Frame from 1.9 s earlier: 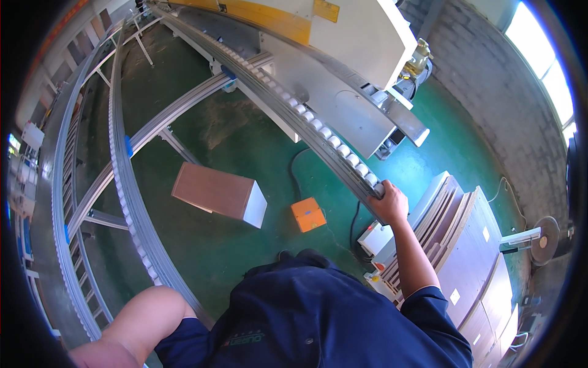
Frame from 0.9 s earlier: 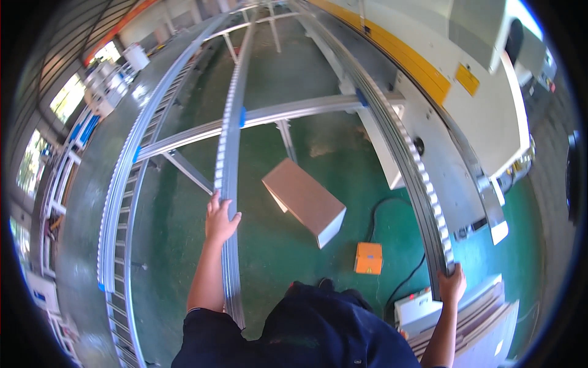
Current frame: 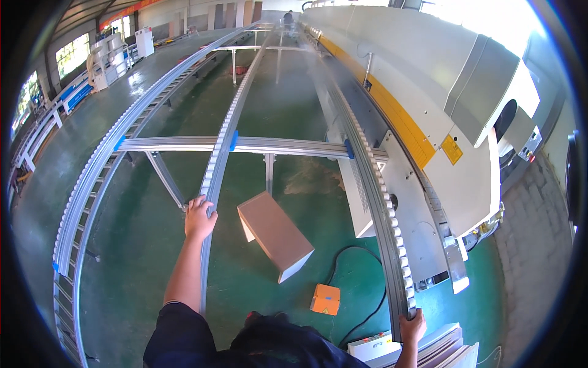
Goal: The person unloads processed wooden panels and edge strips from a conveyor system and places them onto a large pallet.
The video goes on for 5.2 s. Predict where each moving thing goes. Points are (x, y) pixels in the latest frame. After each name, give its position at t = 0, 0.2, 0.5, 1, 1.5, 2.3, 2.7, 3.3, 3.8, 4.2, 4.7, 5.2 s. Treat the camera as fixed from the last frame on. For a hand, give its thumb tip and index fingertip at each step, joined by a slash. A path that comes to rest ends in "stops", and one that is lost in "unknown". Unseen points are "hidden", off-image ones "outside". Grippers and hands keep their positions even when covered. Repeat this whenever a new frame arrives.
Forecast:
left hand: (213, 213)/(210, 207) (211, 212)/(210, 206) (207, 208)/(206, 206) (205, 207)/(204, 202) (204, 207)/(203, 202) (201, 208)/(200, 198) (201, 207)/(197, 194) (202, 207)/(200, 203) (202, 207)/(197, 191) (202, 206)/(199, 202) stops

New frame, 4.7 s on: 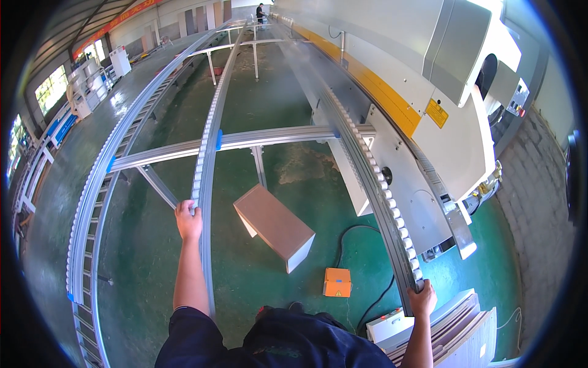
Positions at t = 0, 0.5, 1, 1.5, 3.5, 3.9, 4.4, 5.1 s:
right hand: (411, 290)/(423, 287) (411, 291)/(423, 286) (411, 291)/(423, 287) (411, 291)/(423, 287) (419, 287)/(429, 282) (418, 287)/(429, 283) (418, 286)/(428, 281) (441, 237)/(436, 240)

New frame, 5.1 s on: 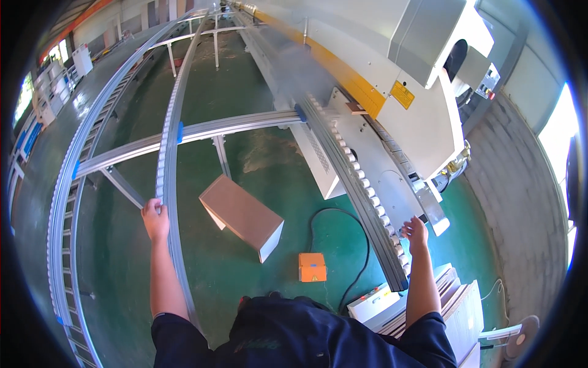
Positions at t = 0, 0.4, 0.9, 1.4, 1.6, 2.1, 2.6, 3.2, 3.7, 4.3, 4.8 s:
small brown wooden panel with white label: (356, 109) (356, 109) (397, 117) (446, 210) (458, 243) (477, 350) outside (468, 356) stops
left hand: (161, 207)/(158, 203) (155, 212)/(154, 208) (148, 214)/(147, 209) (161, 199)/(156, 194) (236, 198)/(235, 193) (308, 288)/(306, 285) (266, 295)/(264, 296) (284, 334)/(282, 333) (283, 340)/(279, 339) (260, 328)/(258, 327) (294, 342)/(291, 340)
right hand: (414, 216)/(408, 219) (400, 181)/(392, 188) (396, 158)/(395, 159) (412, 239)/(409, 235) (419, 264)/(417, 260) (449, 360)/(447, 358) outside (459, 362)/(459, 362) (456, 366)/(463, 367) (459, 353)/(462, 356) (460, 356)/(465, 358)

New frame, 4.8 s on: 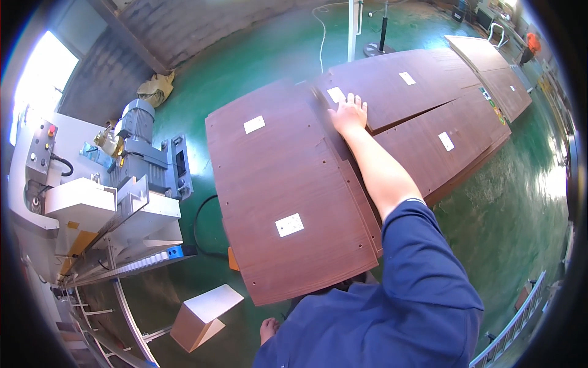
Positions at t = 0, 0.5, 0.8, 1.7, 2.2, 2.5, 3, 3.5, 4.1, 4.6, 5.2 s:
small brown wooden panel with white label: hidden hidden hidden (93, 266) (93, 266) (93, 266) (93, 266) (98, 250) (294, 162) (374, 154) (364, 161)
left hand: (273, 319)/(274, 318) (274, 316)/(275, 316) (266, 309)/(268, 308) (287, 313)/(289, 314) (281, 312)/(284, 312) (275, 317)/(278, 317) (280, 348)/(282, 348) (266, 353)/(270, 352) (233, 307)/(236, 306) (251, 307)/(253, 308) (264, 305)/(266, 306)
right hand: (333, 111)/(344, 96) (380, 156)/(393, 139) (365, 129)/(375, 109) (381, 118)/(385, 111) (293, 125)/(290, 118) (174, 220)/(173, 214) (131, 214)/(146, 213) (131, 215)/(134, 217) (333, 164)/(340, 152) (394, 151)/(394, 151) (387, 159)/(388, 152)

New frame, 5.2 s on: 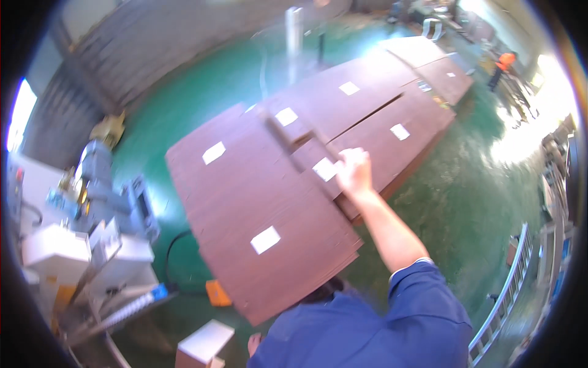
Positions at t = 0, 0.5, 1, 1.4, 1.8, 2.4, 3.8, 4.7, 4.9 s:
left hand: (258, 330)/(261, 330) (252, 316)/(253, 316) (259, 333)/(259, 333) (263, 327)/(264, 327) (266, 323)/(267, 324) (282, 329)/(284, 330) (249, 349)/(253, 347) (256, 351)/(259, 349) (257, 350)/(261, 349)
right hand: (343, 163)/(343, 156) (325, 184)/(338, 169) (398, 156)/(417, 157) (396, 156)/(412, 151) (398, 155)/(414, 149) (367, 131)/(370, 125) (165, 248)/(159, 242) (153, 268)/(151, 263) (146, 273)/(144, 268)

